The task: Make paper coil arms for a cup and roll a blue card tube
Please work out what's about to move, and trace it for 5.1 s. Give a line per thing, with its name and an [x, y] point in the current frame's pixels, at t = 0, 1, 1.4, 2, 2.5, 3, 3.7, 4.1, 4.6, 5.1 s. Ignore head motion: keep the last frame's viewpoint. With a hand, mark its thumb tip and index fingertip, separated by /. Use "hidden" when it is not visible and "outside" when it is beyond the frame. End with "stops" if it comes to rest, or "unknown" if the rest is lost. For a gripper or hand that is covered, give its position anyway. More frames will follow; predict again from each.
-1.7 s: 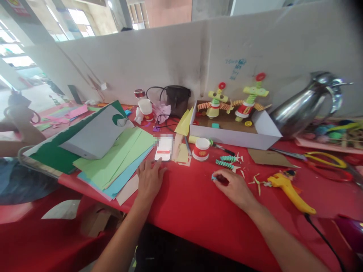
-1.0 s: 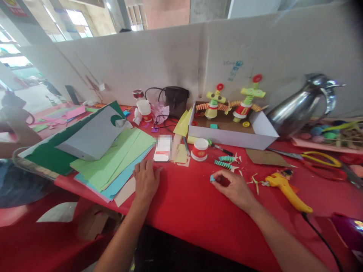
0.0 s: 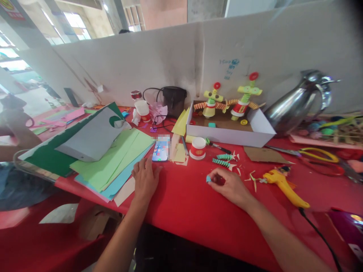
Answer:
blue folded paper coil: [209, 179] [208, 182] [207, 182] [208, 181] [212, 175] [217, 174] [214, 163] [216, 162] stops
left hand: [158, 166]/[152, 155] [151, 150]/[154, 144] [153, 153]/[157, 148] [158, 149]/[161, 147] [173, 156]/[176, 152] [221, 179]/[225, 172] [218, 168]/[218, 160] [216, 165]/[217, 158] [214, 167]/[218, 160] [214, 169]/[218, 159]
right hand: [211, 182]/[211, 182] [211, 185]/[211, 186] [210, 186]/[211, 185] [211, 186]/[211, 184] [212, 180]/[215, 175] [218, 174]/[224, 168] [218, 167]/[226, 164] [218, 165]/[224, 163] [218, 169]/[221, 165] [221, 169]/[219, 166]

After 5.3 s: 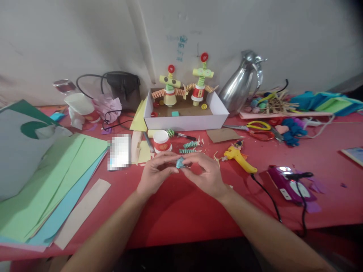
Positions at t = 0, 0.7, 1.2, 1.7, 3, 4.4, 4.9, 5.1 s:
yellow hot glue gun: [237, 157] [237, 157] [237, 157] [237, 157] [237, 157] [226, 159] [210, 154] [209, 152]
left hand: [179, 170]/[179, 158] [178, 166]/[177, 157] [178, 166]/[178, 155] [180, 166]/[179, 157] [178, 165]/[177, 154] [174, 163]/[176, 158] [181, 167]/[181, 159] [183, 168]/[183, 162]
right hand: [184, 168]/[182, 166] [181, 165]/[181, 159] [182, 166]/[181, 158] [183, 165]/[182, 159] [180, 162]/[180, 156] [212, 165]/[212, 169] [191, 159]/[194, 159] [194, 157]/[194, 156]

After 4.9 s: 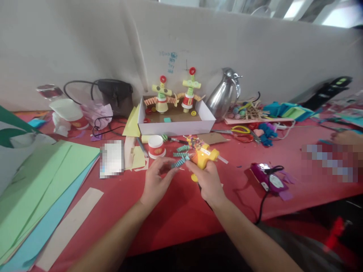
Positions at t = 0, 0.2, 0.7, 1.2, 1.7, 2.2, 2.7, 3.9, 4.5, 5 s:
blue folded paper coil: [180, 162] [180, 162] [172, 157] [172, 158] [172, 158] [171, 156] [168, 158] [169, 159] [165, 157] [167, 156]
yellow hot glue gun: [203, 155] [202, 153] [208, 169] [205, 165] [206, 166] [208, 166] [200, 176] [198, 172] [205, 168] [215, 164]
left hand: [177, 169]/[177, 161] [179, 169]/[178, 164] [171, 164]/[168, 158] [171, 164]/[169, 158] [171, 164]/[168, 158] [170, 164]/[167, 155] [169, 163]/[168, 156] [167, 165]/[167, 158] [167, 162]/[163, 156] [169, 162]/[165, 155]
right hand: [186, 160]/[189, 160] [189, 158]/[189, 158] [206, 181]/[205, 196] [201, 175]/[204, 192] [202, 175]/[207, 195] [204, 175]/[208, 195] [193, 188]/[194, 186] [192, 181]/[197, 189] [201, 175]/[206, 177] [214, 165]/[210, 156]

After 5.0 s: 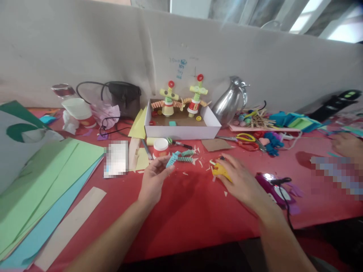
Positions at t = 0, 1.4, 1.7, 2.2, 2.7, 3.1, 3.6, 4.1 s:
blue folded paper coil: [172, 159] [173, 164] [174, 164] [177, 166] [178, 166] stops
left hand: [174, 166]/[170, 158] [176, 168]/[173, 162] [176, 168]/[175, 160] [178, 170]/[177, 165] [177, 170]/[176, 164] [176, 168]/[174, 161] [178, 170]/[175, 157] [178, 170]/[176, 157]
right hand: [218, 172]/[214, 162] [184, 167]/[176, 164] [185, 166]/[180, 166] [182, 167]/[182, 167] [183, 167]/[185, 162] [181, 167]/[182, 163] stops

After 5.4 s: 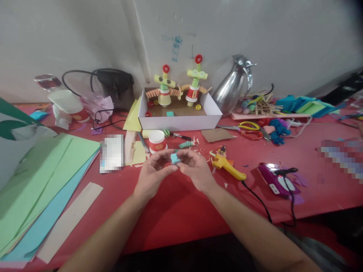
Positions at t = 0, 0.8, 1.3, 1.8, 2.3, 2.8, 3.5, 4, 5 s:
blue folded paper coil: [175, 158] [168, 153] [157, 152] [159, 152] [158, 153] [160, 154] [166, 154] [172, 157] [173, 159]
scissors with yellow and red handles: [244, 128] [244, 128] [245, 138] [247, 157] [186, 184] [188, 183] [239, 139] [242, 139] [247, 138]
left hand: [176, 168]/[173, 152] [165, 157]/[163, 152] [155, 153]/[156, 148] [156, 155]/[156, 154] [158, 156]/[158, 155] [158, 154]/[158, 156] [166, 160]/[164, 152] [172, 164]/[169, 155] [172, 164]/[172, 156]
right hand: [176, 165]/[177, 157] [228, 127]/[229, 129] unknown

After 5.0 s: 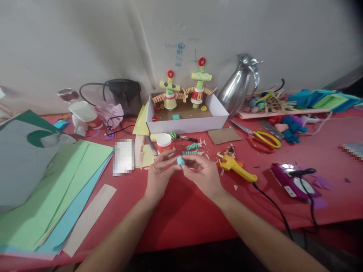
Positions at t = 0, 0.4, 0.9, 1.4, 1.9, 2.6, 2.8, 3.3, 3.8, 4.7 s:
blue folded paper coil: [181, 161] [184, 169] [186, 170] [185, 170] [184, 172] [186, 171] [187, 169] [185, 164] [185, 166] [183, 168]
left hand: [180, 165]/[179, 158] [182, 176]/[186, 165] [180, 173]/[183, 169] [182, 172]/[185, 168] [180, 173]/[185, 171] [171, 157]/[172, 157] [171, 157]/[172, 157] [183, 170]/[186, 158] [184, 170]/[185, 164] [185, 172]/[185, 165]
right hand: [183, 166]/[181, 159] [188, 173]/[185, 169] [190, 173]/[185, 171] [189, 172]/[186, 173] [189, 174]/[188, 175] [191, 175]/[189, 174] [190, 173]/[189, 173] [187, 167]/[186, 162] [188, 167]/[188, 159] [186, 169]/[186, 161]

